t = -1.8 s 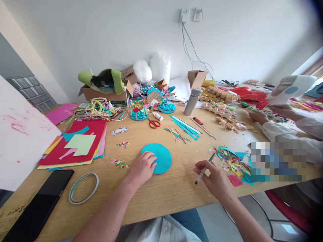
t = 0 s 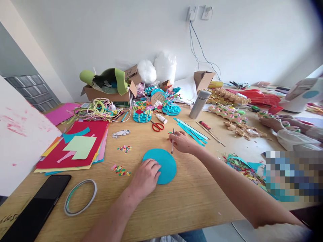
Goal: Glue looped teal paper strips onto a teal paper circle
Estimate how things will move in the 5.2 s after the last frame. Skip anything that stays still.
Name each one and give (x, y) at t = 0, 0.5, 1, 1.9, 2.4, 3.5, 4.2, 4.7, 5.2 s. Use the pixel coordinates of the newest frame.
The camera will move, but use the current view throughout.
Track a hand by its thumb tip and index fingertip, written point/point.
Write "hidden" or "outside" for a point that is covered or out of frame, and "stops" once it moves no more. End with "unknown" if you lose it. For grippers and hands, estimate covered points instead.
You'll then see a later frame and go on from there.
clear pen with black ends: (173, 141) (213, 168) (232, 162) (214, 159) (189, 146) (181, 150) (178, 150) (176, 159) (176, 159)
left hand: (160, 172)/(163, 169) (159, 172)/(163, 169) (158, 171)/(162, 167) (159, 171)/(161, 168) (163, 168)/(160, 157) (147, 157)/(150, 150) (154, 165)/(156, 164) (166, 177)/(160, 182) (164, 173)/(159, 179)
right hand: (173, 142)/(170, 142) (213, 168)/(208, 170) (223, 164)/(223, 164) (214, 162)/(210, 161) (178, 143)/(183, 145) (174, 146)/(173, 149) (168, 149)/(164, 152) (164, 162)/(166, 160) (164, 161)/(167, 160)

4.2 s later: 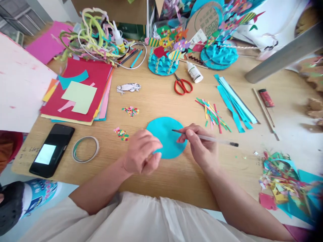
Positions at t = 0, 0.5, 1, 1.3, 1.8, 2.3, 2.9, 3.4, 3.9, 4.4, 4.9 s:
clear pen with black ends: (205, 138) (194, 146) (194, 144) (194, 142) (193, 142) (193, 143) (193, 142) (197, 142) (193, 143) (210, 135) (213, 131)
left hand: (160, 152)/(164, 150) (173, 160)/(164, 161) (171, 156)/(163, 159) (165, 149)/(162, 157) (158, 140)/(158, 154) (158, 140)/(158, 155) (158, 139)/(159, 155) (159, 140)/(159, 154) (159, 140)/(160, 155) (151, 128)/(155, 124) (156, 134)/(161, 130)
right hand: (188, 132)/(181, 133) (175, 141)/(180, 141) (176, 140)/(180, 141) (176, 138)/(180, 141) (176, 138)/(180, 141) (176, 138)/(180, 141) (176, 138)/(180, 141) (179, 138)/(183, 140) (177, 139)/(181, 142) (204, 126)/(199, 123) (208, 124)/(202, 119)

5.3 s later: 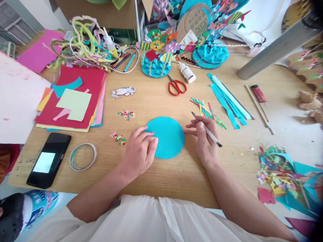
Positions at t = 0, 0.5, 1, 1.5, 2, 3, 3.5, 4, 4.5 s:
clear pen with black ends: (207, 130) (213, 132) (193, 139) (193, 139) (191, 139) (191, 139) (191, 139) (208, 138) (217, 136)
left hand: (156, 139)/(159, 142) (165, 151)/(167, 150) (167, 155)/(170, 148) (167, 155)/(171, 147) (165, 155)/(170, 147) (164, 155)/(170, 147) (164, 154)/(170, 146) (161, 144)/(167, 137) (153, 138)/(161, 139)
right hand: (199, 123)/(195, 118) (203, 126)/(199, 122) (176, 136)/(179, 139) (175, 136)/(179, 141) (175, 136)/(178, 141) (175, 136)/(179, 141) (175, 136)/(178, 140) (192, 131)/(194, 137) (201, 127)/(204, 131)

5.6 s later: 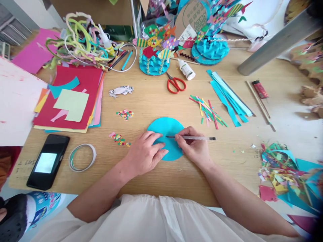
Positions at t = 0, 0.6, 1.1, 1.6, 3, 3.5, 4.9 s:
clear pen with black ends: (191, 138) (211, 137) (250, 184) (260, 178) stops
pair of pale blue paper strips: (232, 93) (232, 93) (232, 93) (232, 93) hidden (236, 90) (171, 119)
right hand: (175, 136)/(179, 139) (188, 129)/(191, 131) (221, 158)/(211, 146) (243, 143)/(238, 134) unknown

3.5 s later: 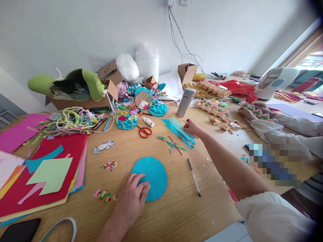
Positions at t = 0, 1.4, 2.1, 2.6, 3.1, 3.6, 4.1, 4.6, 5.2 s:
pair of pale blue paper strips: (181, 128) (147, 158) (141, 162) (140, 162) (140, 161) (139, 161) (144, 145) (168, 127) (166, 132)
left hand: (148, 185)/(150, 184) (148, 185)/(151, 181) (146, 182)/(146, 173) (142, 179)/(142, 170) (144, 180)/(143, 171) stops
right hand: (180, 129)/(182, 127) (149, 160)/(151, 156) (149, 163)/(146, 160) (148, 161)/(148, 161) (141, 155)/(145, 155) (134, 159)/(141, 155) (145, 146)/(147, 145) (166, 127)/(168, 128) (170, 127)/(168, 127)

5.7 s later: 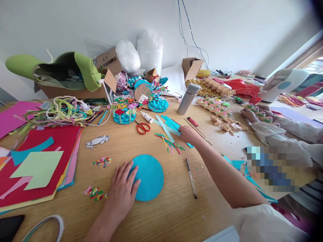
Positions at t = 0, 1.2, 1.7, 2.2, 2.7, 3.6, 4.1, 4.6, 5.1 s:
teal paper strip: (181, 135) (145, 147) (130, 156) (133, 154) (132, 151) stops
teal paper strip: hidden hidden hidden hidden hidden (177, 127) (181, 122) (159, 152) (146, 158)
left hand: (138, 180)/(138, 167) (133, 176)/(134, 168) (128, 173)/(128, 180) (132, 176)/(133, 174) (137, 181)/(140, 174) stops
right hand: (182, 136)/(178, 133) (141, 154)/(147, 152) (124, 157)/(132, 156) (129, 162)/(136, 158) (134, 156)/(137, 155) (186, 131)/(183, 131) (186, 126)/(184, 123) (158, 150)/(157, 147) (140, 159)/(150, 155)

